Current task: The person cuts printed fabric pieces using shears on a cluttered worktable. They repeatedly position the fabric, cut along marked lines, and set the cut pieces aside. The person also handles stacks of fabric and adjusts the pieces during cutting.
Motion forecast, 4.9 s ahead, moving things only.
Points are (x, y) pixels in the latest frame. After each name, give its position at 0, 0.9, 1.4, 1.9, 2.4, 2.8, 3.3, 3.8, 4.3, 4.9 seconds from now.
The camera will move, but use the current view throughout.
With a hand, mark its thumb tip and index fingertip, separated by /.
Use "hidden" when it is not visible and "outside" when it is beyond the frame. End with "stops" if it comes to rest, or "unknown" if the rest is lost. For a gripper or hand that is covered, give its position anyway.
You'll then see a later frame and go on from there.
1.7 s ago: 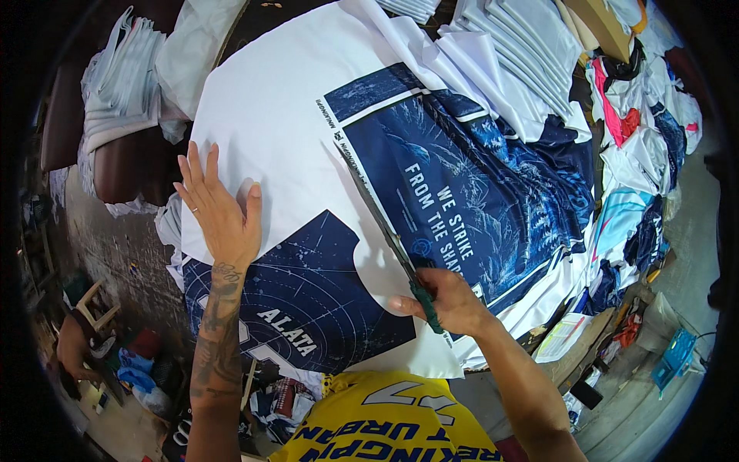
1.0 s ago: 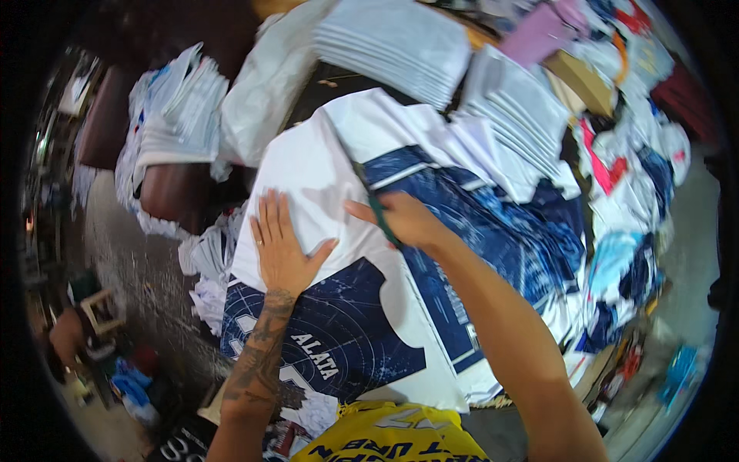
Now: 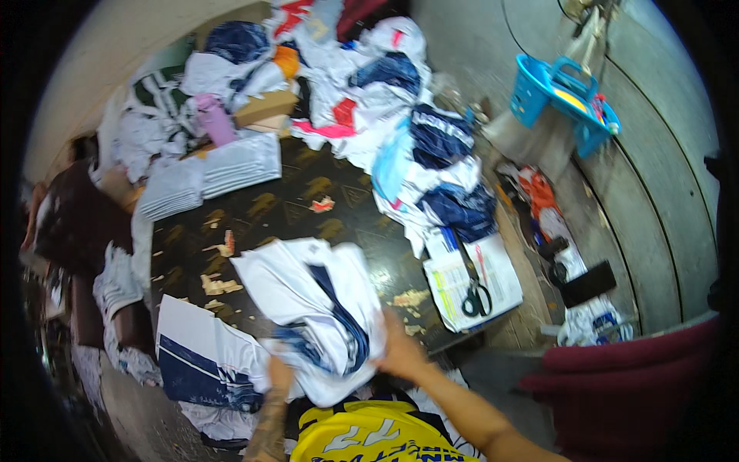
navy and white ALATA 37 jersey panel: (210, 364) (200, 352) (284, 340) (292, 335) (279, 305) (290, 283) (269, 344) (283, 310) (286, 306) (292, 303)
navy and white PHANTOM jersey panel: (318, 318) (330, 127) stops
left hand: (291, 355)/(289, 348) (156, 314)/(146, 291) (205, 345)/(187, 335) (188, 274)/(175, 260) (158, 324)/(143, 321) (234, 403)/(246, 390) (145, 391)/(142, 384) (166, 268)/(158, 270) (167, 250)/(159, 254) (302, 328)/(297, 306)
right hand: (379, 354)/(378, 322) (298, 375)/(304, 365) (373, 342)/(378, 316) (337, 253)/(344, 225) (378, 293)/(382, 295) (417, 365)/(421, 360) (444, 369)/(455, 343) (377, 203)/(385, 208) (369, 188)/(380, 195) (408, 293)/(420, 291)

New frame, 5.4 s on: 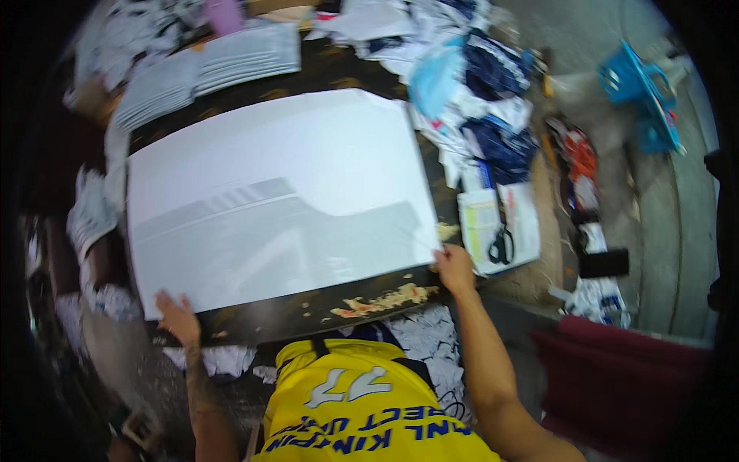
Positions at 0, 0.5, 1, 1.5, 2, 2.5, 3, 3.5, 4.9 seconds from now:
navy and white ALATA 37 jersey panel: (283, 202) (257, 224) (243, 208) (243, 265) stops
navy and white PHANTOM jersey panel: (372, 25) (372, 25) (372, 25) (361, 26) outside (77, 245) (305, 401) (273, 390) (301, 348)
left hand: (183, 294)/(161, 287) (174, 233)/(166, 219) (164, 199)/(148, 179) (134, 263)/(118, 249) (254, 87)/(212, 51) unknown
right hand: (437, 254)/(444, 261) (358, 190)/(347, 171) (381, 172)/(386, 162) (397, 23)/(395, 7) unknown

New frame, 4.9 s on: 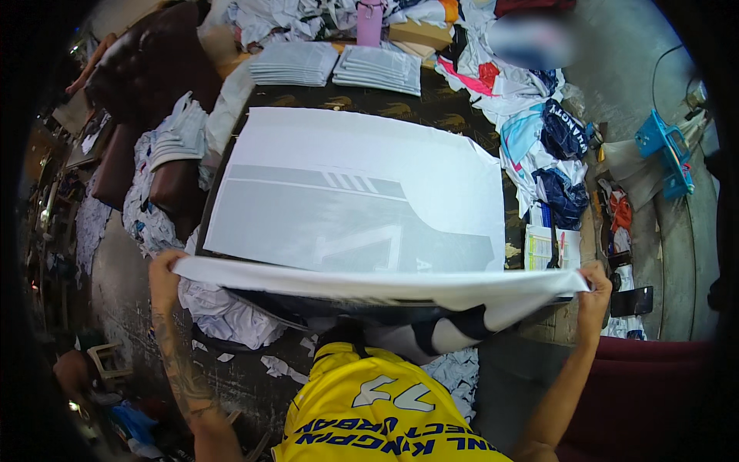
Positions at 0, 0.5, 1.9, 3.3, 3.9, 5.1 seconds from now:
navy and white PHANTOM jersey panel: (381, 300) (355, 200) (332, 245) (362, 204) (380, 202) (333, 200)
left hand: (182, 263)/(185, 253) (224, 123)/(217, 121) (243, 358)/(245, 353) (275, 116)/(268, 117) (453, 225)/(460, 206) (191, 244)/(188, 242)
right hand: (574, 275)/(574, 264) (520, 146)/(525, 151) (476, 361)/(477, 357) (493, 167)/(506, 176) (485, 297)/(491, 301) (527, 274)/(530, 279)

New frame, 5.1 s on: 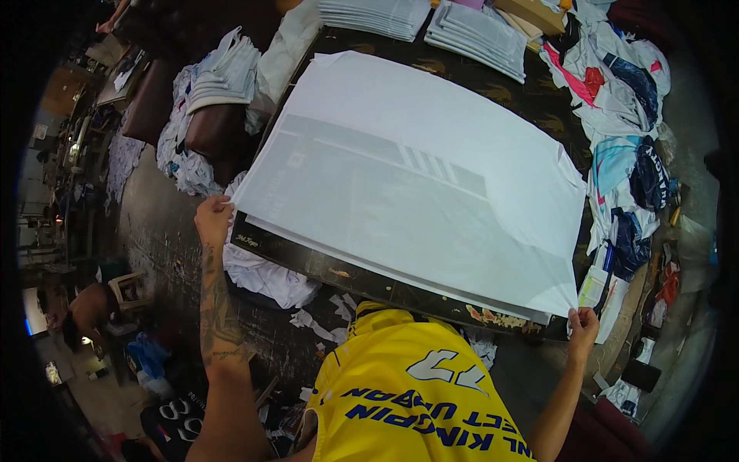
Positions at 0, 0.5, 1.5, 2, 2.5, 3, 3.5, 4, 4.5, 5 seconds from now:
large green-handled shears: (599, 305) (599, 305) (599, 305) (599, 305) (599, 305) (599, 305) (599, 305) (599, 305) (599, 305) (593, 337)
navy and white PHANTOM jersey panel: (410, 191) (420, 190) (481, 221) (466, 205) (437, 195) (406, 190) (406, 194) (411, 187) (451, 209) (451, 209)
left hand: (230, 205)/(228, 202) (240, 212)/(231, 207) (552, 215)/(558, 214) (405, 275)/(413, 265) (322, 235)/(301, 209) (252, 227)/(247, 230) (253, 226)/(248, 229) (278, 206)/(261, 187) (462, 292)/(477, 271) (528, 279)/(530, 272)
right hand: (572, 311)/(573, 318) (548, 317)/(550, 320) (528, 324)/(530, 334) (544, 305)/(545, 321) (535, 318)/(544, 321) (492, 303)/(485, 312) (500, 300)/(496, 314) (509, 303)/(508, 318) (570, 325)/(586, 321) (565, 352)/(566, 350)

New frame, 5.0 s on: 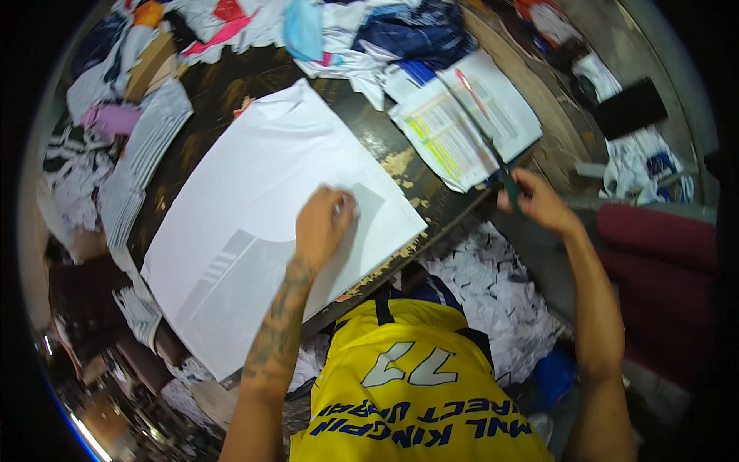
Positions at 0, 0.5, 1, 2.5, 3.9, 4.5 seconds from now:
large green-handled shears: (498, 162) (415, 281) (409, 285) (422, 229) (391, 156) (368, 181)
left hand: (355, 212)/(351, 205) (373, 266)/(372, 257) (355, 265)/(360, 258) (364, 258)/(376, 234) (412, 227)/(392, 207) (415, 225)/(391, 206)
right hand: (497, 204)/(505, 192) (418, 328)/(431, 311) (400, 327)/(418, 326) (443, 273)/(469, 266) (444, 150)/(445, 121) (421, 180)/(425, 143)

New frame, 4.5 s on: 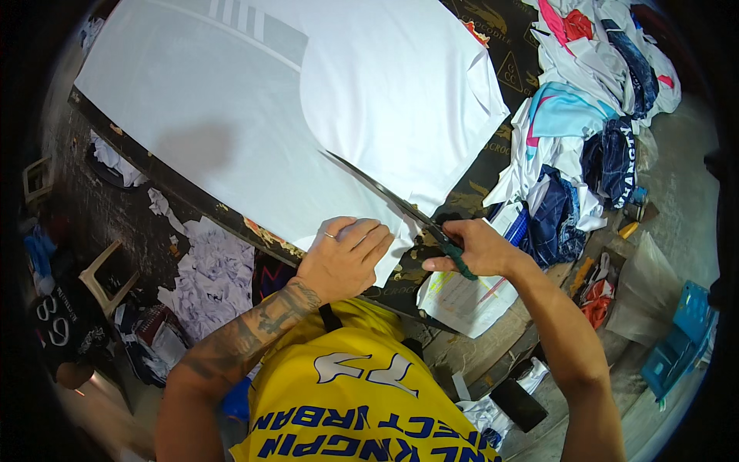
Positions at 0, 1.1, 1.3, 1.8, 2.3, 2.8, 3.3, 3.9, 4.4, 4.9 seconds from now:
large green-handled shears: (418, 217) (298, 164) (295, 147) (388, 93) (355, 65) (297, 28) (250, 0) outside (364, 189) (267, 306)
left hand: (369, 267)/(383, 237) (239, 243)/(256, 242) (239, 250)/(257, 248) (274, 119)/(290, 80) (280, 124)/(295, 85) (292, 132)/(304, 91) (283, 130)/(298, 95) (298, 132)/(315, 107) (309, 7)/outside (357, 260)/(390, 247)
right hand: (426, 268)/(456, 254) (250, 204)/(285, 232) (245, 180)/(275, 212) (397, 132)/(428, 134) (357, 102)/(411, 104) (286, 55)/(346, 58) (238, 22)/(292, 7) (179, 5)/outside (321, 208)/(321, 244) (223, 310)/(222, 332)

